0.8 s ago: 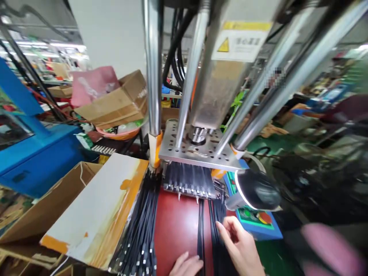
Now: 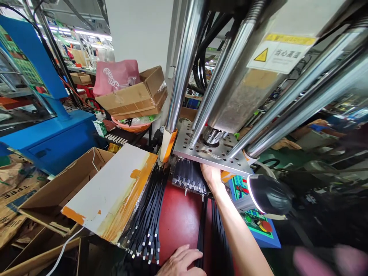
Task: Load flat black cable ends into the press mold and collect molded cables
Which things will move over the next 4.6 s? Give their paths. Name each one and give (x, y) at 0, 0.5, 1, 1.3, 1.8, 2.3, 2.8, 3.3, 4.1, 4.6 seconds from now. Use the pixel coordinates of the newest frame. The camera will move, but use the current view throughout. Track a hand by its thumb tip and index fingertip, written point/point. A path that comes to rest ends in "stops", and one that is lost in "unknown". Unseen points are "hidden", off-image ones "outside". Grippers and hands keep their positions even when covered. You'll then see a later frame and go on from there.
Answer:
bunch of molded black cables: hidden (195, 205) (203, 263) (202, 271) outside (126, 185) stops
pair of flat black cables: hidden hidden hidden hidden hidden hidden (162, 235) (168, 239) (200, 248) (188, 240)
left hand: outside/(204, 274) (174, 224)/(171, 190) outside outside outside (116, 194)/(117, 189) (148, 274)/(153, 274) (177, 252)/(183, 261) outside (199, 224)/(197, 231)

